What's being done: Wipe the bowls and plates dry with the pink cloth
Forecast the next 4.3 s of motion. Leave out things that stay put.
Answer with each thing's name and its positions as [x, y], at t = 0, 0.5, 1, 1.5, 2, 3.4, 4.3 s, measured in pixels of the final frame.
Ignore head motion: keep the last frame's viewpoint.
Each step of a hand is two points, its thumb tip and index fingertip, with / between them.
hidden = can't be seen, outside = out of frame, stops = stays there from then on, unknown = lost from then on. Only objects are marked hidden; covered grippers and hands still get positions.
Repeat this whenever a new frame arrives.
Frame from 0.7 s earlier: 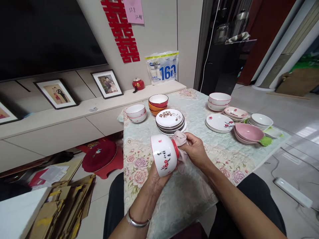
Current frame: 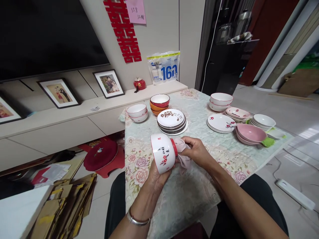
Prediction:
white red-rimmed bowl: [163, 153] [161, 151] [171, 154] [164, 153] [174, 157] [169, 153] [166, 151]
pink cloth: [182, 153] [179, 148] [181, 140] [176, 143] [180, 136] [180, 148] [185, 166]
left hand: [167, 151]/[168, 151] [164, 151]/[165, 146] [174, 151]/[173, 147] [169, 150]/[167, 144] [173, 152]/[170, 148] [173, 154]/[170, 151] [169, 152]/[166, 144]
right hand: [177, 151]/[176, 145] [177, 146]/[173, 140] [183, 139]/[175, 139] [179, 146]/[171, 140] [182, 137]/[178, 142] [180, 140]/[172, 145] [180, 138]/[173, 150]

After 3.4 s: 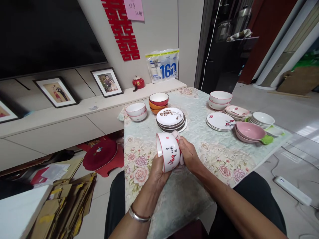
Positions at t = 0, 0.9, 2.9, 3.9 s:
white red-rimmed bowl: [168, 151] [166, 149] hidden [181, 146]
pink cloth: [179, 146] [184, 164] [171, 145] [178, 159]
left hand: [172, 152]/[169, 149] [169, 151]/[165, 143] unknown
right hand: [179, 138]/[172, 143] [179, 137]/[173, 149] [177, 149]/[171, 140] [174, 155]/[171, 157]

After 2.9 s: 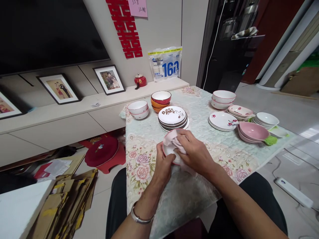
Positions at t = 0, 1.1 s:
pink cloth: [173, 143] [180, 158]
right hand: [180, 148]/[173, 139] [176, 154]/[173, 156]

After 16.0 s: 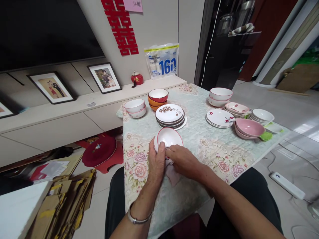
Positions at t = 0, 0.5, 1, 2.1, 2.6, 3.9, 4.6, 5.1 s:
white red-rimmed bowl: [168, 141] [168, 144] [172, 145] [172, 147] [175, 149] [175, 147] [173, 145] [177, 147]
pink cloth: [172, 171] [176, 153] [175, 161] [185, 146] [183, 151] [184, 151] [183, 154] [184, 150]
left hand: [161, 143]/[158, 137] [160, 142]/[160, 136] [167, 146]/[163, 135] [166, 151]/[160, 136] [166, 156]/[165, 136] [165, 151]/[162, 146] [161, 148]/[160, 145] [167, 155]/[167, 139]
right hand: [173, 158]/[166, 157] [177, 144]/[170, 138] [176, 152]/[171, 151] [187, 135]/[182, 130] [183, 141]/[176, 132] [184, 141]/[178, 135] [182, 142]/[176, 133] [186, 140]/[178, 129]

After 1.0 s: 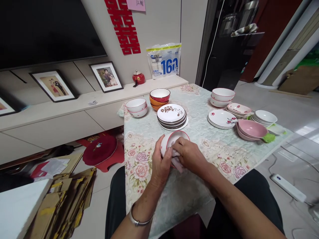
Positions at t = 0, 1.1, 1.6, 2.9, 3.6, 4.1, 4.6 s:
pink cloth: [177, 161] [187, 146] [185, 151] [186, 152] [185, 154] [186, 150] [184, 153]
left hand: [169, 146]/[165, 135] [168, 150]/[162, 135] [168, 156]/[167, 136] [167, 151]/[164, 146] [163, 148]/[162, 144] [169, 154]/[168, 138] [165, 153]/[165, 138]
right hand: [177, 152]/[173, 151] [189, 135]/[184, 130] [185, 141]/[178, 132] [185, 141]/[180, 134] [184, 142]/[178, 133] [188, 140]/[180, 129] [183, 142]/[177, 134]

